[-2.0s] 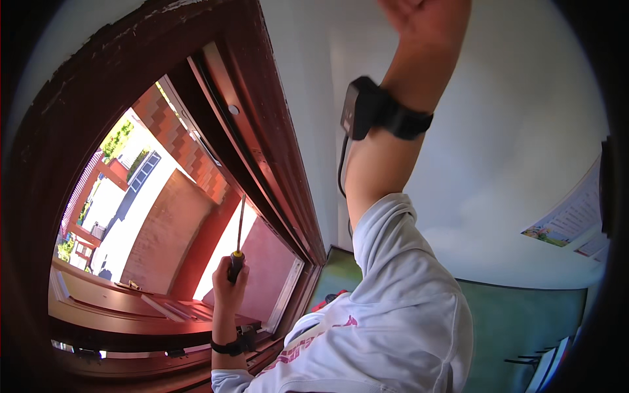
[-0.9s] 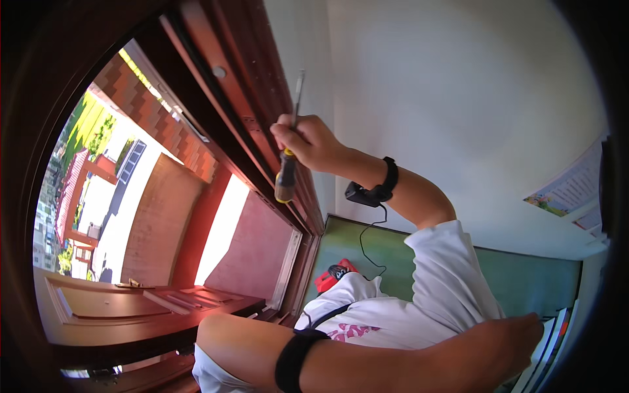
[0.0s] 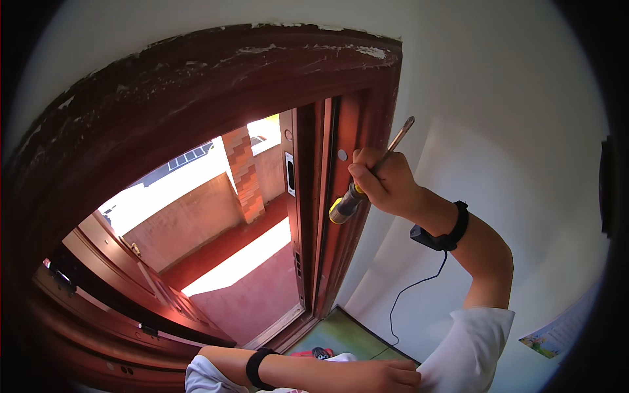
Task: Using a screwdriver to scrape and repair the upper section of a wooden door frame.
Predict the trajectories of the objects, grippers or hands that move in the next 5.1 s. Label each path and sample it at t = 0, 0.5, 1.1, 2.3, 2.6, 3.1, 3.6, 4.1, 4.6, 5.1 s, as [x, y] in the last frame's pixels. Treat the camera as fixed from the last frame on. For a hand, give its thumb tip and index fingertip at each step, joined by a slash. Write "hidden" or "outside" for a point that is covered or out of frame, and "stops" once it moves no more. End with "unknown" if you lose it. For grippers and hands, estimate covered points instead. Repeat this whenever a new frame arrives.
black and yellow screwdriver: [360, 187] [287, 264] [199, 312] [221, 311] [241, 301] [256, 296] [514, 72] outside outside outside
left hand: outside [296, 305]/[278, 271] [204, 319]/[199, 316] [231, 323]/[221, 325] [255, 312]/[242, 307] [259, 318]/[238, 293] [138, 305]/[94, 265] unknown
right hand: [348, 165]/[361, 177] [265, 257]/[280, 259] outside outside [376, 387]/[353, 389] [266, 296]/[236, 283] [497, 59]/[488, 50] unknown

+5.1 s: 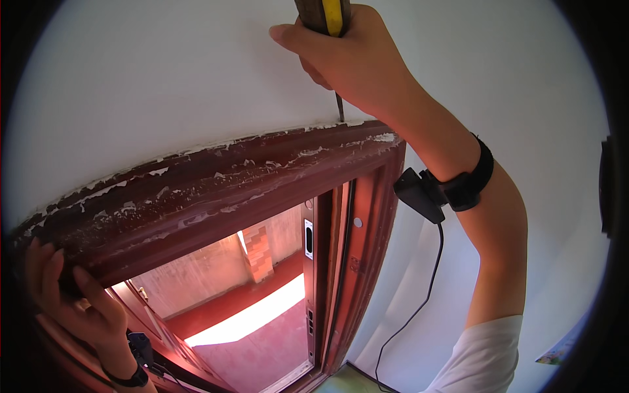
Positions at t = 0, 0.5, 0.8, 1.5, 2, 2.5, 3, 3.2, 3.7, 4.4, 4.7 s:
black and yellow screwdriver: [330, 41] [338, 42] [332, 50] [316, 66] [318, 59] [357, 91] [348, 90] [351, 99] [352, 90] [341, 55] [351, 53]
right hand: [281, 43]/[317, 64] [283, 28]/[318, 58] [283, 47]/[312, 70] [268, 66]/[298, 87] [266, 57]/[299, 80] [314, 30]/[335, 58] [311, 26]/[329, 51] [312, 39]/[327, 61] [311, 30]/[331, 52] [285, 44]/[314, 66] [312, 54]/[333, 73]

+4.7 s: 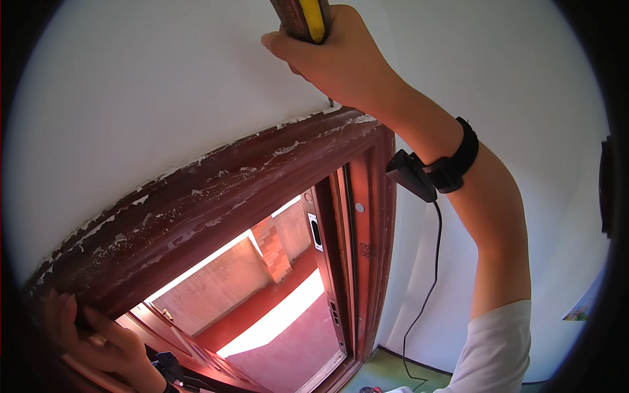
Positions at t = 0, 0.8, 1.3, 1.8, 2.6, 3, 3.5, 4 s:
black and yellow screwdriver: [312, 38] [310, 40] [286, 51] [315, 24] [306, 27] [294, 37] [317, 9] outside
right hand: [271, 48]/[298, 62] [265, 42]/[297, 59] [250, 61]/[280, 74] [273, 28]/[307, 50] [267, 33]/[300, 52] [259, 46]/[293, 64] [267, 8]/[303, 28] unknown

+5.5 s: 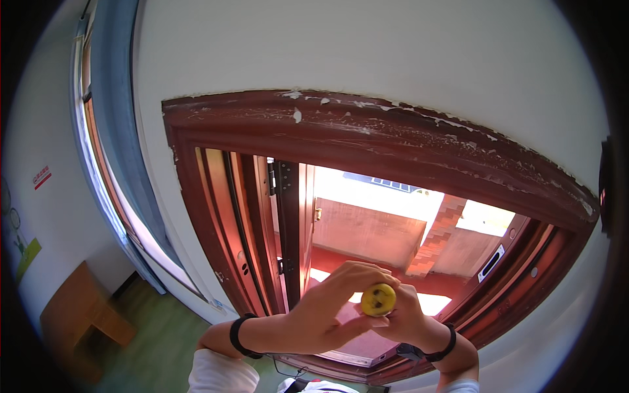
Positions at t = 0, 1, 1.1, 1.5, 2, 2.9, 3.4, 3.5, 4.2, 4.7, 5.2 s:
black and yellow screwdriver: [378, 302] [106, 25] [117, 24] [171, 18] [206, 18] [238, 49] [209, 46] [193, 41] [162, 43] [126, 79] [155, 94]
left hand: [381, 321]/[391, 277] outside outside outside outside/[225, 6] [262, 41]/[253, 41] [234, 38]/[225, 39] [227, 32]/[217, 34] [186, 30]/[179, 35] [103, 46]/[103, 57] [126, 73]/[133, 80]
right hand: [355, 315]/[360, 289] [350, 301]/[346, 301] [351, 303]/[347, 303] [376, 306]/[373, 307] [381, 307]/[377, 310] [375, 318]/[372, 320] [368, 322]/[365, 325] [367, 323]/[364, 326] [368, 325]/[365, 328] [378, 331]/[375, 334] [385, 336]/[384, 337]

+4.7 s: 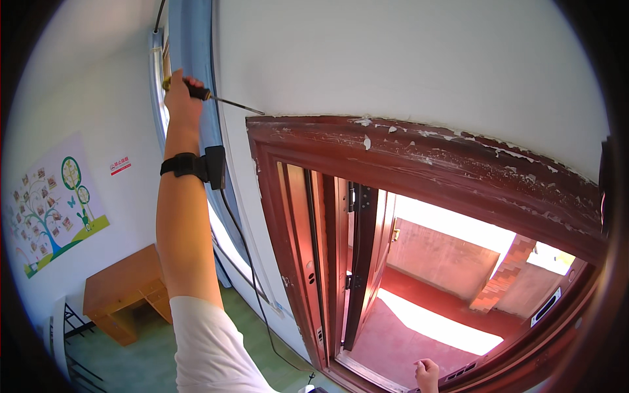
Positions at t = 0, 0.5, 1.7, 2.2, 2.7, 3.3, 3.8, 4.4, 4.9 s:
black and yellow screwdriver: [207, 95] [237, 109] [249, 87] [300, 77] [325, 73] [358, 60] [401, 48] [451, 60] [477, 53]
left hand: [181, 65]/[182, 75] [208, 89]/[215, 95] [231, 73]/[234, 78] [277, 41]/[260, 68] [294, 32]/[278, 56] [327, 11]/[309, 35] outside/[335, 8] outside/[385, 10] outside
right hand: [420, 361]/[417, 363] [425, 368]/[425, 368] [427, 384]/[422, 387] [427, 383]/[423, 385] [432, 386]/[428, 388] outside outside [453, 392]/outside outside

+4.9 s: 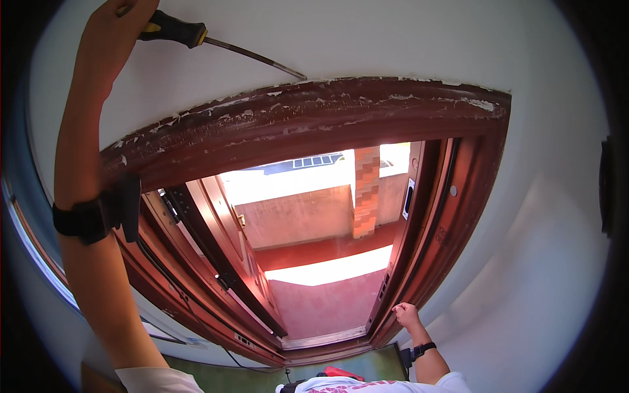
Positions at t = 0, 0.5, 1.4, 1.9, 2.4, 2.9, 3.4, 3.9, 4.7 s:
black and yellow screwdriver: [200, 36] [217, 41] [298, 16] [330, 16] [390, 30] [384, 25] [459, 71] [522, 159] [342, 301]
left hand: outside/[131, 23] outside/[151, 24] outside outside outside outside [436, 14]/[401, 12] [527, 141]/[514, 125] [327, 289]/[318, 278]
right hand: [396, 305]/[392, 308] [408, 303]/[404, 306] [416, 318]/[411, 320] [419, 323]/[414, 325] [413, 334]/[420, 329] [422, 341]/[423, 342] [409, 332]/[409, 332] [465, 293]/[462, 289] [350, 313]/[354, 297]

